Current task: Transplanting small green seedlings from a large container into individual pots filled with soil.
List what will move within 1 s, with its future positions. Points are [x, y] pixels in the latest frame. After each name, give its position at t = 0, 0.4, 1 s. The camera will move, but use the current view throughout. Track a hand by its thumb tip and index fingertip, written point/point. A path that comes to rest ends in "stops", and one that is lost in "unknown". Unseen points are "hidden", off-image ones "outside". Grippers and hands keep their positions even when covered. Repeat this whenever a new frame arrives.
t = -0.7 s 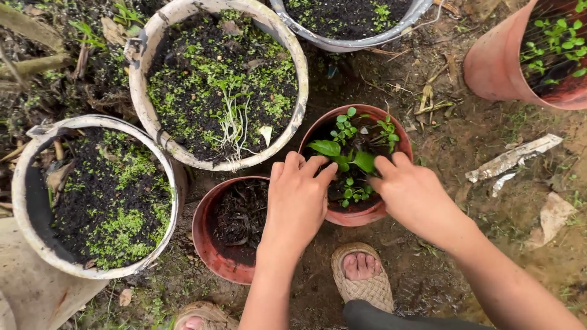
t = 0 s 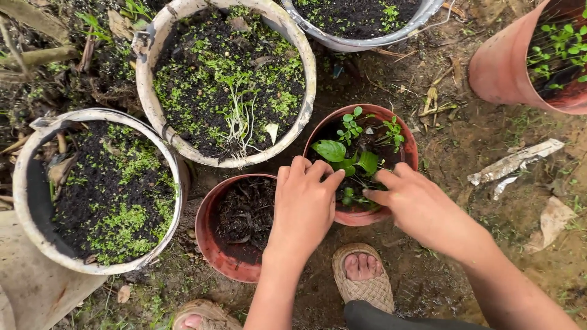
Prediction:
broad-leaved green seedling: [348, 161] [346, 166] [363, 162]
left hand: [329, 187]/[341, 174] [324, 180]/[329, 164] [398, 288]/[405, 289]
right hand: [397, 204]/[378, 199] [394, 200]/[364, 195] [479, 170]/[383, 140]

